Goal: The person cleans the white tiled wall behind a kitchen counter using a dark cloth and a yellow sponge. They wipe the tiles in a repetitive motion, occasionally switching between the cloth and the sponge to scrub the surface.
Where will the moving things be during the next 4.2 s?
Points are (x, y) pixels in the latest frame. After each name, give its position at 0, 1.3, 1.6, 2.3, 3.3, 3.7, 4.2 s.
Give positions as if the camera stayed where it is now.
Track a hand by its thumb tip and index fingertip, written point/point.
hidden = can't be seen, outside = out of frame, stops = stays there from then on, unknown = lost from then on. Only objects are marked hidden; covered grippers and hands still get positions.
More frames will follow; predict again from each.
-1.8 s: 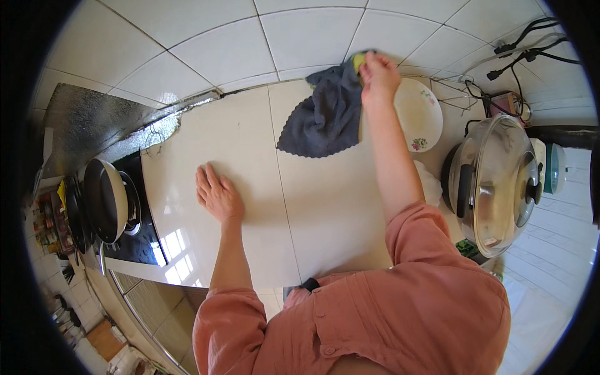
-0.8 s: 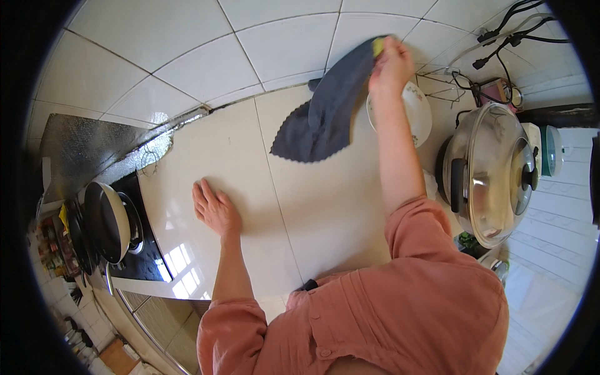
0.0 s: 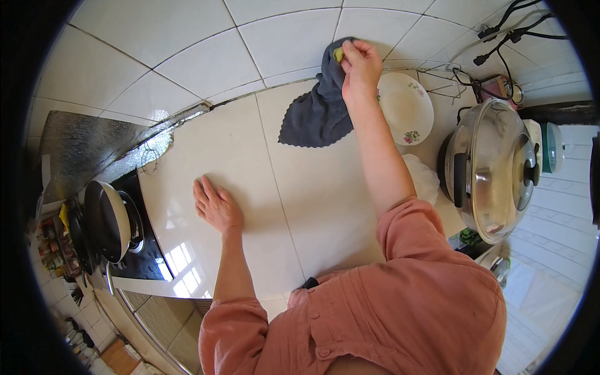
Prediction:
dark grey and yellow-green cleaning cloth: (321, 108) (327, 104) (326, 101) (322, 103) (291, 102) (268, 101) (265, 92)
right hand: (342, 48)/(350, 48) (278, 72)/(278, 68) (282, 64)/(284, 61) (275, 75)/(277, 74) (232, 78)/(232, 75) (214, 80)/(212, 77) (208, 80)/(208, 76)

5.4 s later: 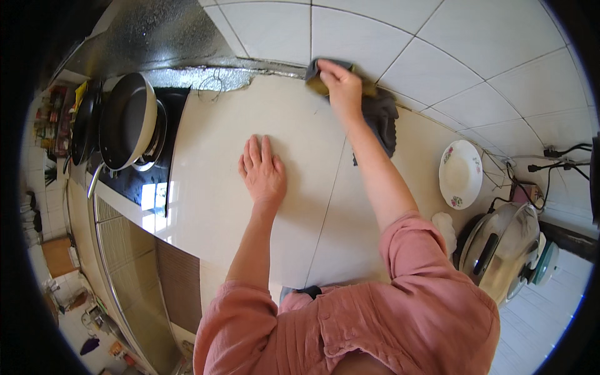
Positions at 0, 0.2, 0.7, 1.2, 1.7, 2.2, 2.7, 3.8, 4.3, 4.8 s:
dark grey and yellow-green cleaning cloth: (369, 103) (359, 101) (410, 113) (332, 109) (352, 115) (233, 229) (272, 211) (394, 243) (343, 175) (350, 220)
left hand: (272, 158)/(263, 140) (271, 158)/(262, 140) (270, 157)/(261, 139) (271, 157)/(262, 139) (277, 155)/(264, 137) (195, 244)/(192, 233) (223, 232)/(221, 218) (255, 226)/(250, 207) (260, 229)/(253, 209) (263, 229)/(255, 209)
right hand: (325, 68)/(322, 59) (347, 58)/(346, 46) (416, 72)/(429, 71) (313, 120)/(314, 101) (333, 121)/(336, 102) (232, 246)/(219, 235) (262, 222)/(254, 208) (380, 250)/(383, 238) (322, 188)/(325, 173) (362, 198)/(360, 193)

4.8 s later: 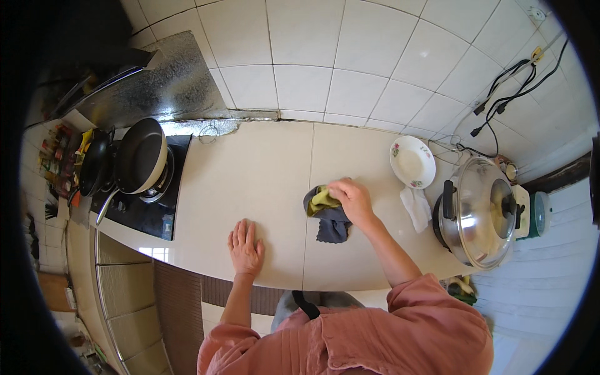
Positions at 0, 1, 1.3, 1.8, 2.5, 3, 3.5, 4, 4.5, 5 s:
dark grey and yellow-green cleaning cloth: (328, 211) (334, 195) (339, 234) (341, 166) (343, 147) (348, 143) (351, 140) (349, 115) (345, 98) (339, 105)
left hand: (259, 242)/(252, 224) (308, 182)/(316, 180) (326, 227)/(335, 218) (334, 119)/(336, 116) (339, 118)/(338, 115) (358, 111)/(359, 111) (355, 107)/(358, 111) (356, 95)/(355, 97) (339, 79)/(339, 80) (330, 91)/(330, 90)
right hand: (333, 191)/(331, 187) (361, 176)/(356, 171) (356, 180)/(356, 172) (372, 215)/(372, 198) stops

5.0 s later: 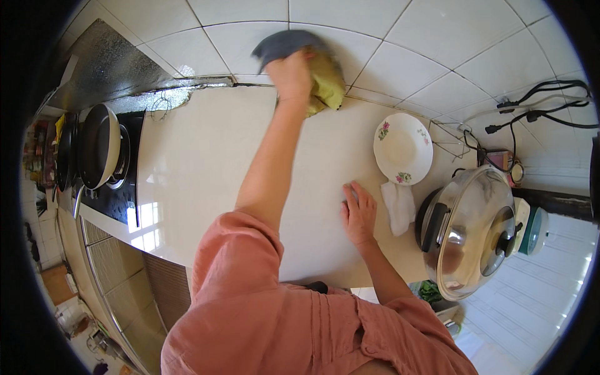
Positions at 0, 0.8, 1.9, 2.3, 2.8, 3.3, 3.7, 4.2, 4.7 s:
dark grey and yellow-green cleaning cloth: (305, 68) (272, 93) (334, 59) (357, 77) (342, 94) (372, 72) (373, 72) (350, 87) (348, 81)
left hand: (292, 49)/(293, 48) (235, 67)/(234, 66) (350, 46)/(349, 43) (366, 61)/(361, 68) (346, 92)/(347, 88) (388, 67)/(381, 67) (378, 61)/(369, 64) (350, 71)/(342, 67) (349, 70)/(341, 74)

